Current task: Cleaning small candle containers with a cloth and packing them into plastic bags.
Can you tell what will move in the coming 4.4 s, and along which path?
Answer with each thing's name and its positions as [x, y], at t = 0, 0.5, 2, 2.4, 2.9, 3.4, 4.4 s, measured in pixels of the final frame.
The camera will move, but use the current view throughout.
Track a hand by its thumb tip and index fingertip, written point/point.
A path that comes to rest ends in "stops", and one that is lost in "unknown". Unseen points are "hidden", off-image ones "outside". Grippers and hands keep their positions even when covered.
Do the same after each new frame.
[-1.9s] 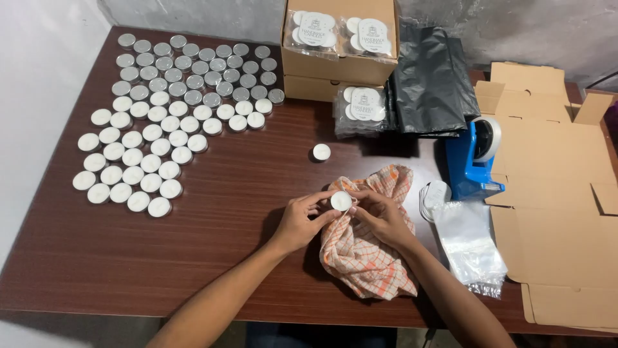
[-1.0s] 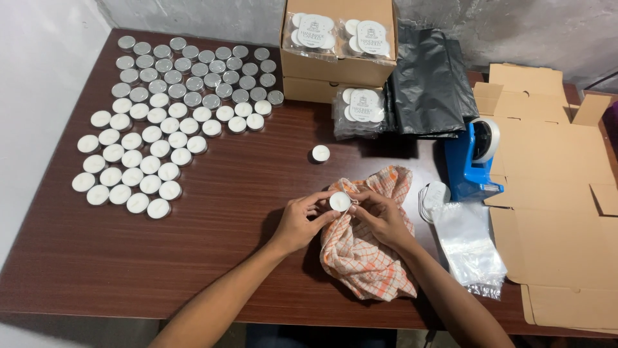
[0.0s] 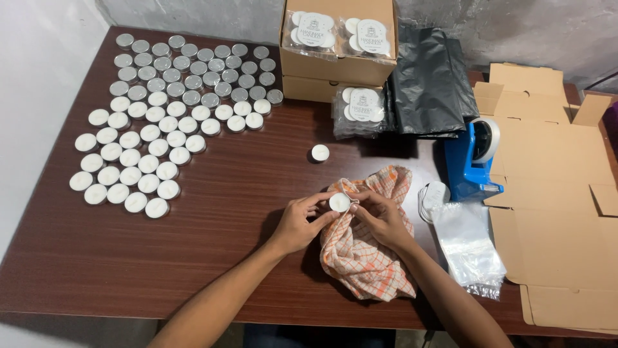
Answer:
right hand: [352, 207]/[346, 193] [350, 209]/[344, 195] [350, 212]/[345, 198] [353, 208]/[348, 197] [344, 217]/[339, 194] [355, 207]/[351, 199] [354, 207]/[349, 197]

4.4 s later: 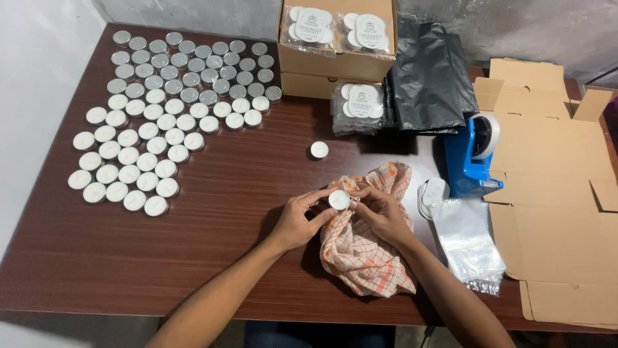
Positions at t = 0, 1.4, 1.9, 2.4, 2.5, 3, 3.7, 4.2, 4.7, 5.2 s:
right hand: [353, 204]/[349, 194] [354, 202]/[351, 196] [346, 211]/[340, 191] [351, 205]/[345, 194] [341, 217]/[337, 193] [351, 206]/[347, 197] [346, 215]/[343, 201] [351, 205]/[349, 197] [345, 214]/[342, 188] [348, 209]/[341, 186]

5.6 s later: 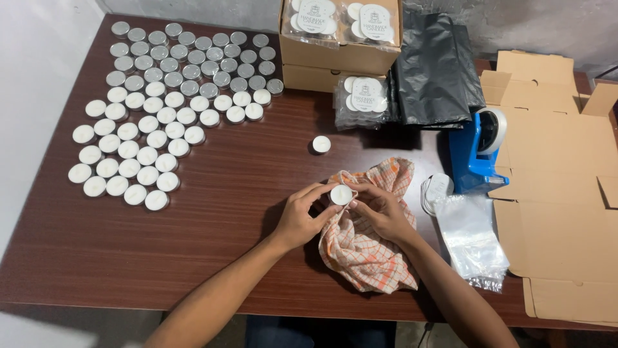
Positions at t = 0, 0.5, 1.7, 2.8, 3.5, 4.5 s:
white tealight candle: [341, 194] [340, 193] [308, 145] stops
white tealight candle: [156, 200] [156, 200] [156, 200] [156, 203] [341, 191] [343, 193]
left hand: [343, 207]/[340, 183] [341, 205]/[337, 182] [309, 161]/[296, 141] [168, 209]/[145, 212] [347, 206]/[341, 179] [347, 206]/[343, 180]
right hand: [350, 205]/[345, 186] [352, 199]/[347, 187] [345, 211]/[338, 200] [346, 211]/[339, 202] [355, 198]/[349, 180] [354, 200]/[348, 179]

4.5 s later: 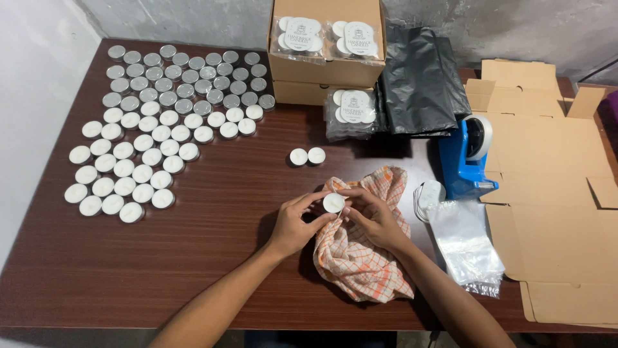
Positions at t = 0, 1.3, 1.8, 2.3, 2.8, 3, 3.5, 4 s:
right hand: [345, 210]/[338, 189] [340, 218]/[336, 204] [336, 219]/[333, 202] [339, 216]/[338, 204] [340, 213]/[337, 188] stops

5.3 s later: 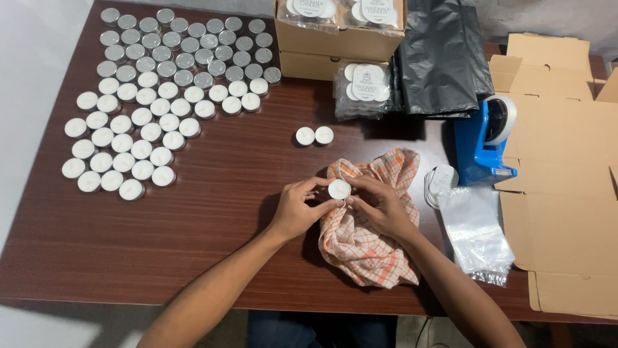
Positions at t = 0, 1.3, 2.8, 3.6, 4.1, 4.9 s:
right hand: [343, 203]/[341, 180] [346, 203]/[344, 188] [353, 195]/[349, 188] [350, 197]/[345, 181] stops

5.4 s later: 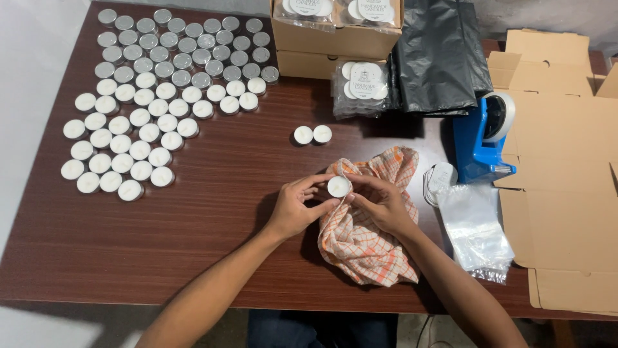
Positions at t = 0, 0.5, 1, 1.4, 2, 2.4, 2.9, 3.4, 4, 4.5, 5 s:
right hand: [346, 197]/[344, 173] [348, 197]/[345, 181] [347, 198]/[343, 178] [346, 201]/[343, 183] [344, 201]/[341, 181] [347, 197]/[345, 188] [348, 198]/[347, 175] [343, 199]/[341, 175] [351, 193]/[349, 183] [346, 201]/[343, 179] [352, 195]/[349, 185]

